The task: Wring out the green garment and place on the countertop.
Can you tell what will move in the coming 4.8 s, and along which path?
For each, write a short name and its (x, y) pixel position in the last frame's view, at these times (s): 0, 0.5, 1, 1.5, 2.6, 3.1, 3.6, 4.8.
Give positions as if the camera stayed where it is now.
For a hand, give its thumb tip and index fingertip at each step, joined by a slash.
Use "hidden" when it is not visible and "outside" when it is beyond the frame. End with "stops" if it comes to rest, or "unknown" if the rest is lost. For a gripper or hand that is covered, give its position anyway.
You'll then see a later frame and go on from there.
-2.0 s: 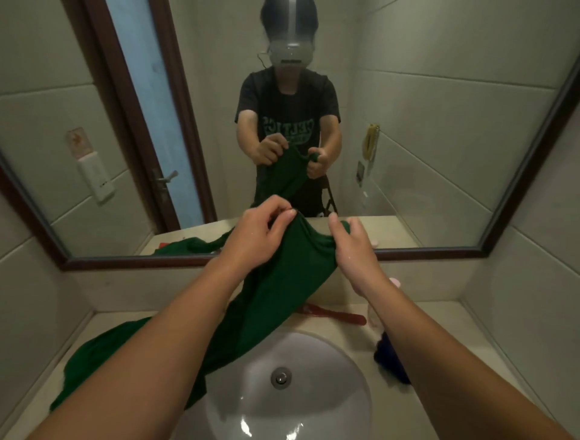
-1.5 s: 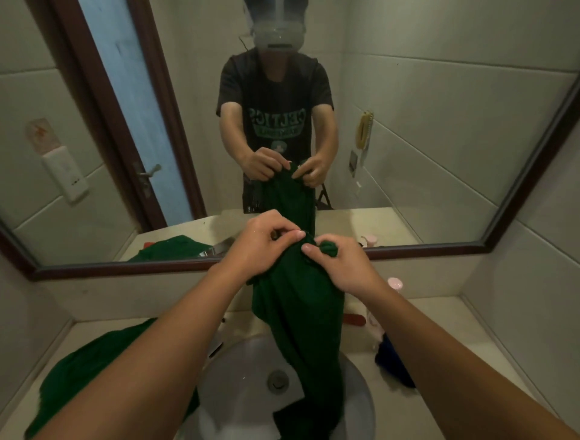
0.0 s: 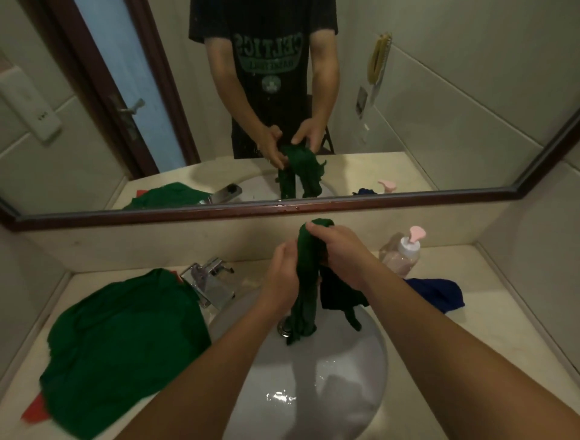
green garment: (314, 272) (325, 299) (323, 282) (317, 287) (262, 315) (278, 272) (304, 288) (324, 326)
left hand: (296, 234)/(307, 245) (301, 224)/(312, 250) (318, 210)/(328, 220) (340, 254)/(330, 223) (244, 288)/(240, 304) (267, 248)/(274, 237) (299, 248)/(302, 239) (318, 285)/(321, 277)
right hand: (307, 224)/(301, 238) (315, 254)/(318, 258) (324, 212)/(315, 221) (332, 232)/(304, 244) (281, 279)/(302, 287) (267, 250)/(272, 245) (301, 253)/(299, 253) (327, 342)/(310, 342)

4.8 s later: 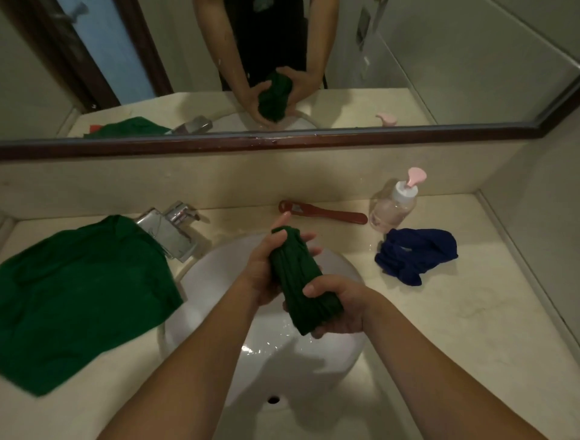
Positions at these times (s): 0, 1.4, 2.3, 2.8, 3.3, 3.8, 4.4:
green garment: (300, 279) (283, 278) (288, 267) (295, 285) (270, 262) (273, 273) (286, 287)
left hand: (294, 234)/(301, 226) (285, 234)/(287, 229) (286, 239)/(281, 230) (302, 241)/(293, 243) (276, 231)/(283, 230) (286, 235)/(278, 238) (288, 249)/(281, 244)
right hand: (301, 298)/(285, 297) (287, 278)/(269, 290) (273, 271)/(279, 260) (285, 271)/(266, 289) (263, 286)/(290, 240) (260, 294)/(279, 265) (280, 269)/(270, 268)

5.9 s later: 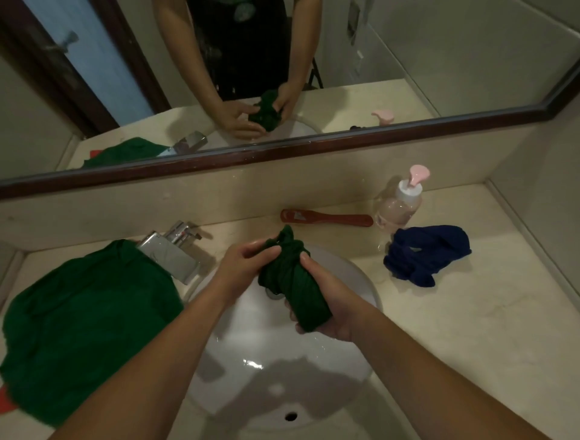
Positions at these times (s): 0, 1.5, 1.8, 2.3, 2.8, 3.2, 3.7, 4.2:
green garment: (293, 279) (275, 282) (281, 286) (294, 287) (294, 298) (286, 294) (266, 274) (258, 284)
left hand: (282, 249)/(283, 240) (283, 252)/(283, 255) (279, 231)/(277, 243) (278, 239)/(292, 251) (280, 252)/(286, 246) (286, 265)/(286, 255) (275, 217)/(273, 245) (259, 257)/(264, 262)
right hand: (297, 257)/(276, 287) (276, 304)/(288, 269) (271, 277)/(278, 282) (292, 267)/(295, 249) (295, 265)/(276, 290) (285, 263)/(266, 303) (260, 309)/(267, 267) (270, 303)/(276, 253)

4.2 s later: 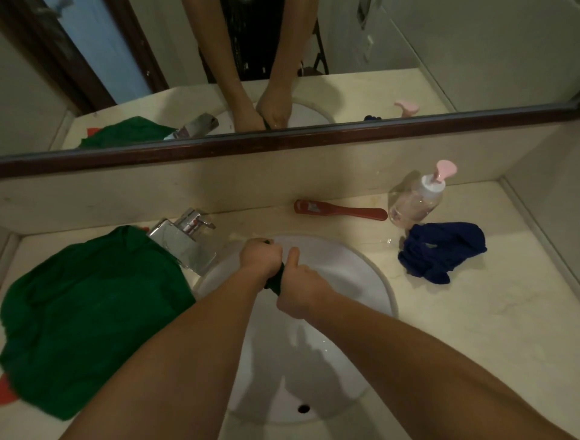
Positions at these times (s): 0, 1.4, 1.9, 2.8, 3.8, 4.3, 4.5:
green garment: (275, 278) (360, 260) (407, 275) (439, 269) stops
green garment: (92, 313) (92, 313) (92, 313) (92, 313) (92, 313) (123, 310) (120, 308)
left hand: (273, 249)/(278, 254) (373, 227)/(365, 227) (439, 247)/(415, 260) (399, 247)/(388, 246) (82, 327)/(83, 324) (66, 288)/(62, 282) (60, 281)/(56, 274)
right hand: (285, 297)/(291, 246) (408, 252)/(406, 260) (461, 256)/(472, 257) (433, 238)/(432, 237) (122, 294)/(130, 283) (125, 246)/(136, 234) (134, 236)/(137, 232)

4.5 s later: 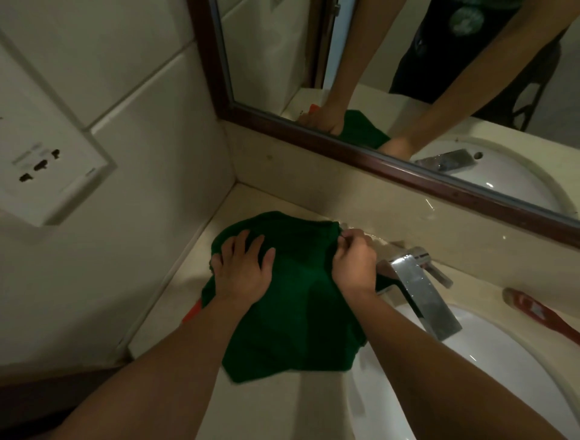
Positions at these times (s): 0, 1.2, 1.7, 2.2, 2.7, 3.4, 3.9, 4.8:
green garment: (292, 295) (281, 285) (281, 287) (277, 290) (277, 290) (276, 290) (271, 291) (272, 313)
left hand: (268, 248)/(258, 235) (305, 341)/(303, 341) (319, 332)/(321, 331) (348, 338)/(327, 310) (331, 314)/(332, 334) (336, 347)/(327, 362) (339, 267)/(336, 243) (322, 292)/(324, 274)
right hand: (345, 241)/(344, 237) (360, 318)/(366, 315) (368, 315)/(367, 322) (368, 296)/(364, 296) (362, 303)/(356, 294) (343, 294)/(340, 309) (362, 298)/(357, 305) (337, 304)/(320, 309)

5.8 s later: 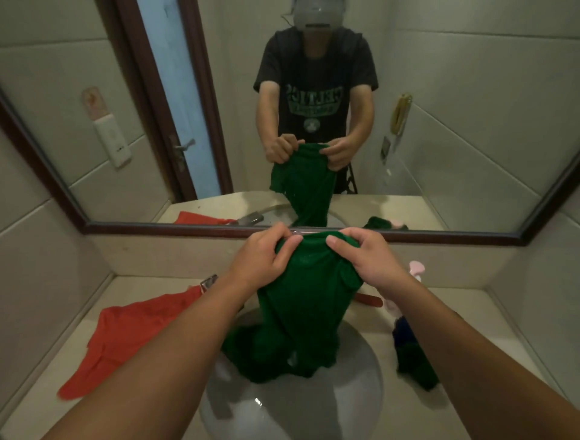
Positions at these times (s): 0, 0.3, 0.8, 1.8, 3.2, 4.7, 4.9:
green garment: (299, 308) (316, 300) (305, 287) (300, 307) (295, 324) (302, 301) (305, 314)
left hand: (298, 235)/(289, 245) (321, 218)/(313, 227) (319, 245)/(316, 239) (293, 278)/(305, 284) (306, 251)/(307, 267) (318, 271)/(304, 234) (327, 258)/(315, 254)
right hand: (331, 236)/(327, 240) (330, 225)/(322, 232) (304, 190)/(296, 201) (289, 253)/(292, 261) (313, 254)/(298, 274) (322, 257)/(297, 262) (317, 258)/(297, 270)

